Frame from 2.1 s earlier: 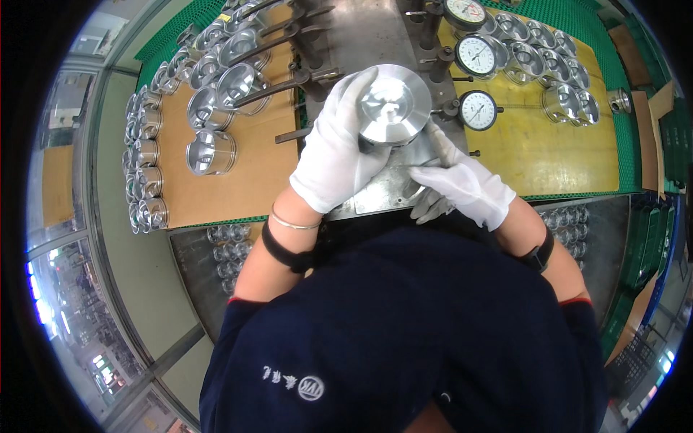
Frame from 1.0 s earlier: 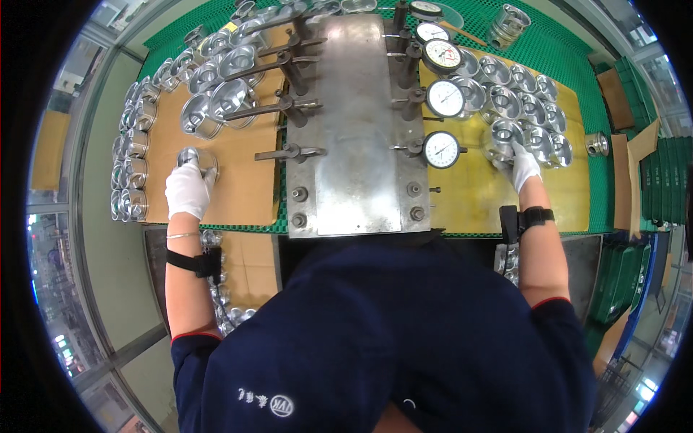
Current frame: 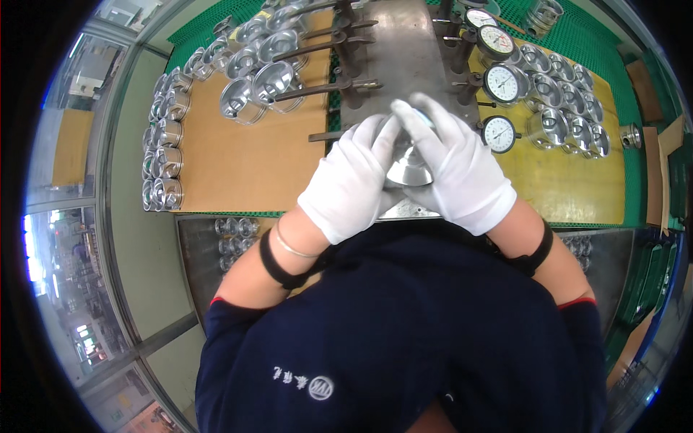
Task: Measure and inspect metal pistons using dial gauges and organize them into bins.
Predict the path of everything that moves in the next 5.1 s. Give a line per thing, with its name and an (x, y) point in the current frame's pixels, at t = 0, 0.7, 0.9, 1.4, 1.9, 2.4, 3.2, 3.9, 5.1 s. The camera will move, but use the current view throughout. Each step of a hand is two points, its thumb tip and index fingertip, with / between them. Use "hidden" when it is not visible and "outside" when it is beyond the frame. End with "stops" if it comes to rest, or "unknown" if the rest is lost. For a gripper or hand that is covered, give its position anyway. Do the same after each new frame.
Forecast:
silver metal piston: (407, 155) (426, 118) (431, 118) (426, 116) (586, 150) (516, 134) (522, 125) stops
silver metal piston: (278, 87) (278, 87) (278, 87) (278, 87) (278, 87) (284, 84) (295, 83) (263, 188) (427, 127)
silver metal piston: (243, 101) (243, 101) (243, 101) (243, 101) (239, 102) (237, 102) (247, 97) (225, 171) (225, 171)
silver metal piston: (280, 50) (280, 50) (280, 50) (280, 50) (280, 50) (280, 48) (282, 48) (262, 132) (262, 132)
silver metal piston: (244, 64) (244, 64) (244, 64) (244, 64) (244, 64) (245, 64) (242, 65) (225, 127) (225, 127)
left hand: (403, 187)/(402, 117) (424, 157)/(415, 83) (424, 158)/(417, 82) (426, 155)/(415, 81) (267, 61)/(258, 47) (291, 80)/(256, 58) (279, 76)/(274, 67) (249, 182)/(243, 136) (424, 165)/(423, 91)
right hand: (413, 176)/(403, 105) (433, 194)/(449, 142) (433, 193)/(451, 142) (433, 192)/(451, 146) (591, 181)/(581, 163) (524, 140)/(518, 136) (552, 176)/(555, 170) (505, 127)/(499, 93) (437, 194)/(451, 149)

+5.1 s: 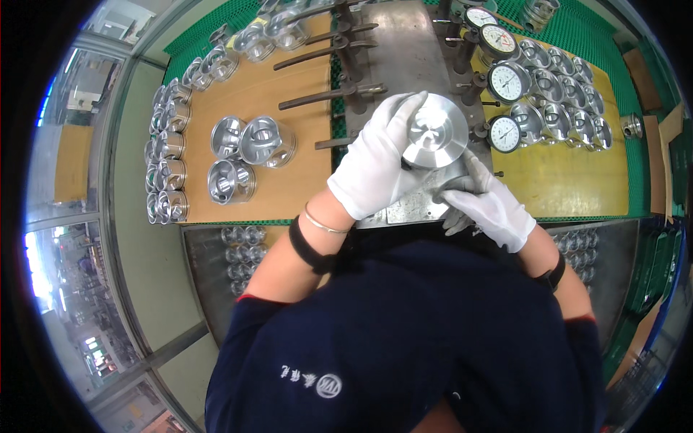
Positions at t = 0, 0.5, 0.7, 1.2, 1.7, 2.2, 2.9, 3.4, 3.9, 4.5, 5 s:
silver metal piston: (433, 131) (432, 123) (432, 123) (433, 124) (596, 171) (596, 172) (604, 166) stops
silver metal piston: (231, 181) (231, 181) (231, 181) (231, 181) (232, 183) (234, 185) (409, 170) (426, 151) (431, 127) (433, 122) (513, 188)
left hand: (431, 168)/(427, 95) (428, 161)/(424, 88) (427, 162)/(424, 87) (429, 158)/(425, 86) (272, 141)/(250, 115) (237, 172)/(224, 175) (373, 190)/(385, 176) (416, 194)/(417, 117) (434, 164)/(421, 91) (435, 160)/(423, 86) (419, 176)/(426, 125)
right hand: (445, 196)/(456, 150) (443, 190)/(456, 145) (442, 191)/(455, 146) (443, 191)/(457, 143) (593, 182)/(596, 169) (603, 172)/(597, 172) (410, 216)/(425, 112) (437, 189)/(446, 109) (441, 196)/(456, 145) (442, 191)/(456, 145) (522, 196)/(511, 170)

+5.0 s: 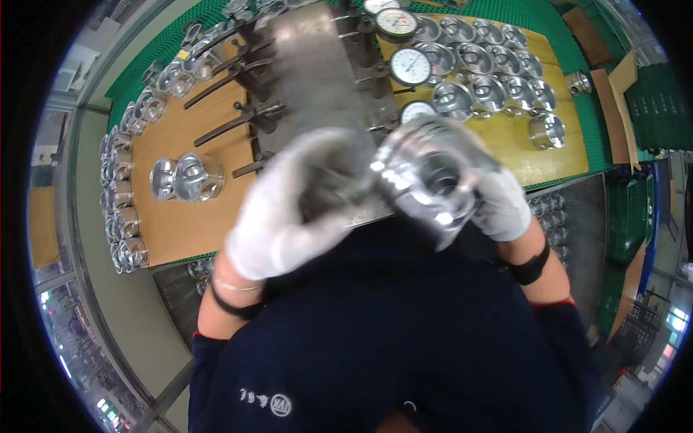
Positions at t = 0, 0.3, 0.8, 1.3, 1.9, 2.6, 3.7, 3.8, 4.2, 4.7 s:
silver metal piston: (431, 179) (532, 146) (524, 131) (532, 134) stops
silver metal piston: (197, 176) (201, 171) (201, 207) (328, 179) (340, 149) (334, 127) (506, 151) stops
left hand: (327, 186)/(328, 131) (199, 175)/(179, 152) (196, 190)/(191, 191) (292, 226)/(299, 199) (349, 182)/(331, 110) (347, 161)/(332, 90) (162, 335)/(201, 297) (166, 409)/(211, 374) (194, 412)/(227, 374) (148, 371)/(160, 342)
right hand: (451, 183)/(434, 158) (532, 145)/(531, 138) (538, 136)/(539, 133) (340, 216)/(333, 104) (375, 201)/(379, 149) (366, 190)/(381, 137) (519, 143)/(510, 138) (515, 146)/(506, 144) (513, 147)/(501, 148) (514, 148)/(504, 150)

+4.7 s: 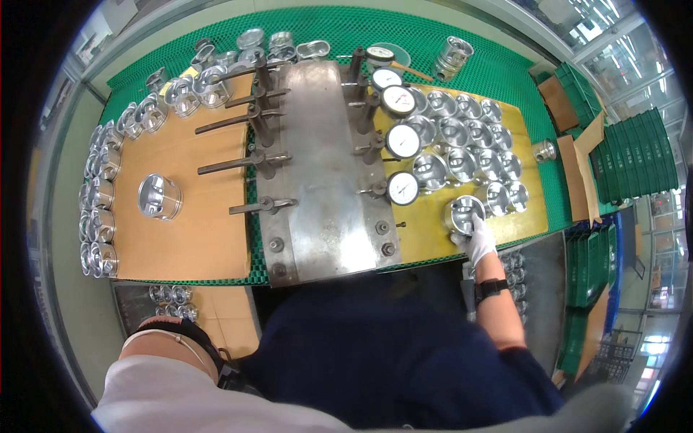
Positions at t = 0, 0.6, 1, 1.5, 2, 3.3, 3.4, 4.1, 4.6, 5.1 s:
silver metal piston: (466, 216) (459, 214) (460, 213) (463, 215) (460, 215) (467, 201) stops
silver metal piston: (159, 197) (159, 197) (159, 197) (159, 197) (159, 197) (172, 239) (189, 242) (327, 227) (332, 192) (329, 190)
left hand: (149, 403)/(173, 373) (132, 382)/(141, 343) (124, 374)/(122, 330) (126, 348)/(120, 280) (115, 351)/(99, 285) (159, 222)/(160, 223) (161, 229)/(172, 228) (324, 259)/(313, 198) (336, 223)/(325, 162) (338, 221)/(326, 158)
right hand: (474, 211)/(464, 213) (471, 213)/(463, 215) (470, 210)/(460, 214) (471, 210)/(463, 212) (470, 210)/(461, 212) (458, 204)/(454, 188) (426, 213)/(415, 195) (337, 244)/(317, 185) (352, 254)/(358, 208) (351, 250)/(358, 204)

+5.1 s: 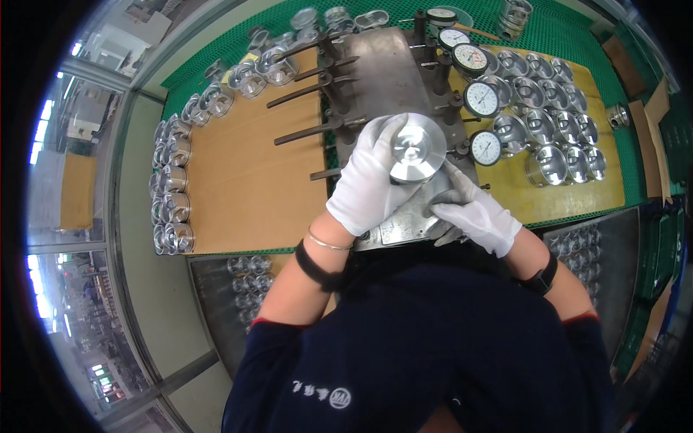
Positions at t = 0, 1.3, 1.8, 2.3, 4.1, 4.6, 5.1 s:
silver metal piston: (414, 147) (522, 177) hidden hidden hidden hidden hidden
bunch of four silver pistons: hidden hidden hidden hidden (307, 335) (307, 299) (308, 297)
left hand: (423, 180)/(409, 115) outside (356, 383)/(350, 380) (341, 381)/(342, 382) (347, 332)/(342, 331) (348, 327)/(341, 334) (339, 331)/(335, 339)
right hand: (436, 209)/(443, 164) (528, 174)/(519, 172) (525, 158)/(523, 147) (425, 242)/(425, 235) (311, 334)/(313, 336) (313, 299)/(311, 300) (308, 297)/(309, 297)

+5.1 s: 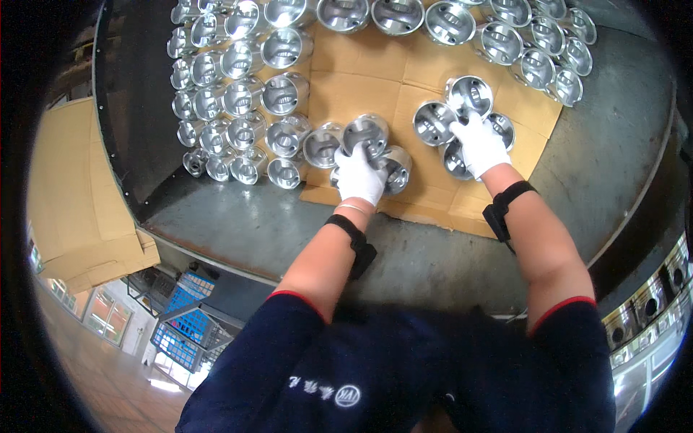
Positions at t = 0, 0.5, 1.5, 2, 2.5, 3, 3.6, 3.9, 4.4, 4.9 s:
bunch of four silver pistons: (357, 155) (386, 209) (633, 373) (648, 343) (651, 355) hidden hidden hidden hidden hidden
bunch of four silver pistons: (463, 127) (528, 295) (603, 353) (602, 357) (624, 376) hidden hidden hidden hidden hidden
bunch of four silver pistons: hidden hidden hidden hidden outside outside outside outside (368, 33) (368, 45)
bunch of four silver pistons: hidden hidden hidden hidden (488, 17) (488, 17) (481, 27) (477, 33) (476, 60) (476, 201)
left hand: (382, 166)/(361, 143) (382, 217)/(395, 171) (625, 373)/(646, 354) (641, 342)/(654, 341) (323, 205)/(326, 161) (340, 83)/(340, 40) (401, 14)/outside (391, 20)/outside (362, 61)/(385, 41) (370, 69)/(385, 49)
right hand: (466, 135)/(460, 122) (516, 323)/(539, 288) (608, 352)/(610, 356) (607, 353)/(609, 357) (623, 379)/(633, 377) (526, 131)/(541, 82) (459, 30)/(467, 7) (465, 41)/(460, 23) (468, 73)/(456, 61) (460, 228)/(475, 190)

